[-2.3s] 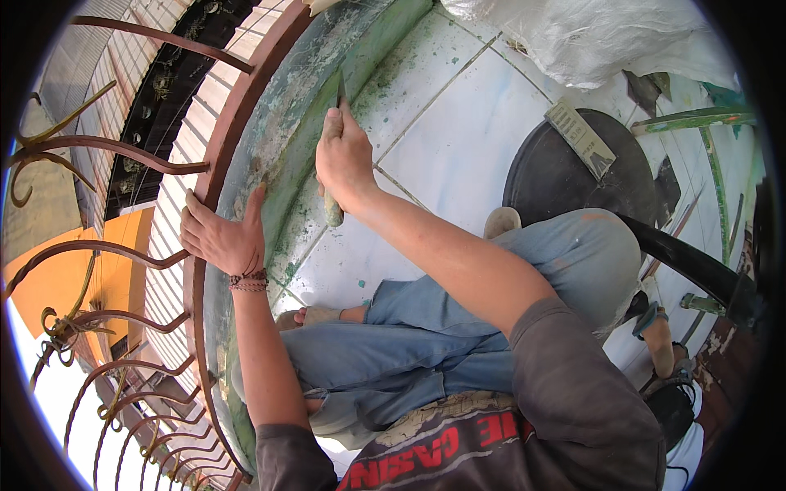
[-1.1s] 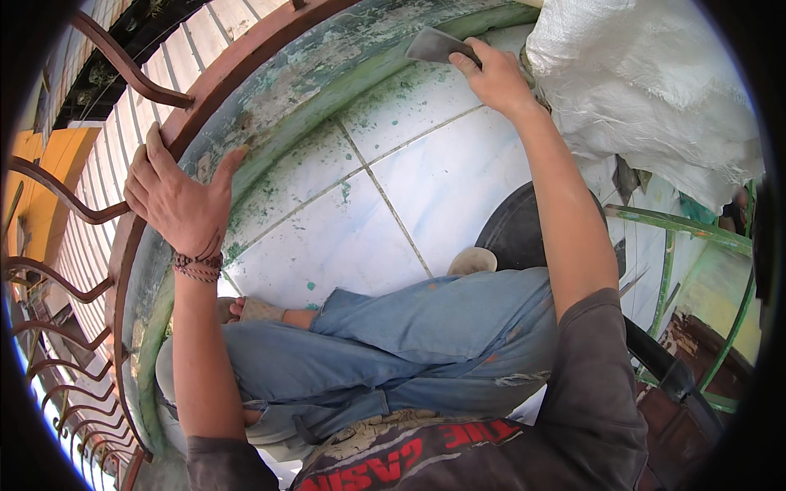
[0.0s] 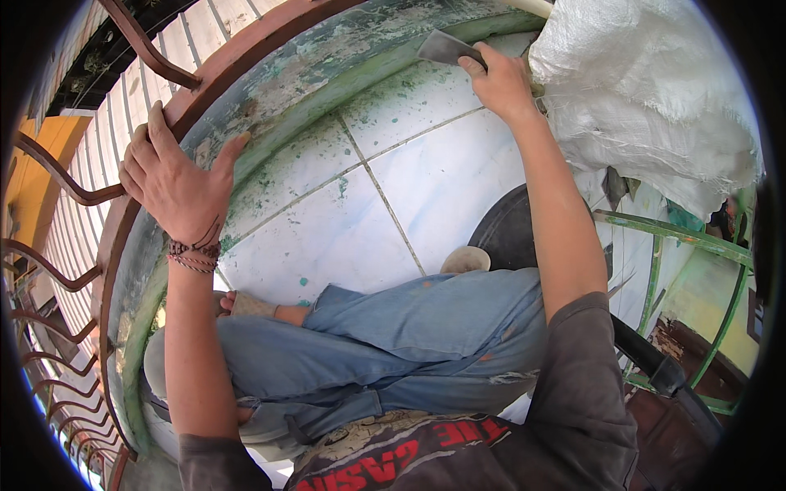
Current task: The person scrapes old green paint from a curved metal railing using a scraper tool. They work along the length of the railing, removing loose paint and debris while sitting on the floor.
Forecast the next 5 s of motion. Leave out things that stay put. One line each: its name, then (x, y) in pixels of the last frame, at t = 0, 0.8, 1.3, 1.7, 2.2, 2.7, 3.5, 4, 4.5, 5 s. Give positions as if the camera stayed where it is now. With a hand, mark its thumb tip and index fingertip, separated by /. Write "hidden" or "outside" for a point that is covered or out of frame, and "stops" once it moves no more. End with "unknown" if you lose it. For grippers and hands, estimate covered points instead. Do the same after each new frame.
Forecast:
metal paint scraper with pale handle: (479, 60) (478, 68) (482, 64) (480, 55) (473, 58) (465, 65) (455, 68) (465, 68) (436, 69) (460, 65)
right hand: (459, 58)/(471, 47) (457, 65)/(463, 55) (464, 61)/(472, 55) (476, 57)/(474, 45) (468, 64)/(463, 46) (454, 68)/(446, 57) (440, 69)/(435, 57) (453, 72)/(454, 55) (427, 71)/(424, 58) (443, 69)/(444, 52)

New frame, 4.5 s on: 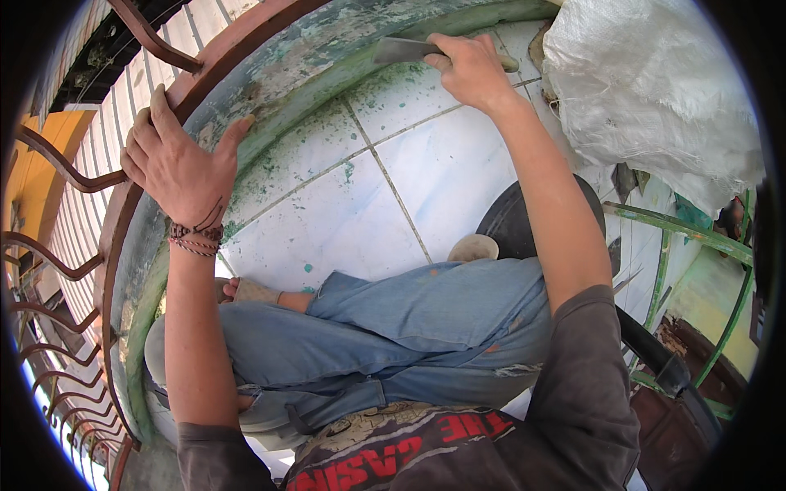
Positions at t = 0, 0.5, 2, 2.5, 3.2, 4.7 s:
metal paint scraper with pale handle: (446, 55) (470, 52) (486, 130) (452, 128) (455, 137) (436, 171)
left hand: (239, 117)/(162, 84) (237, 121)/(163, 85) (266, 149)/(246, 97) unknown
right hand: (437, 57)/(433, 44) (453, 55)/(453, 39) (471, 128)/(466, 124) (432, 124)/(431, 119) (430, 117)/(444, 123) (420, 180)/(427, 161)

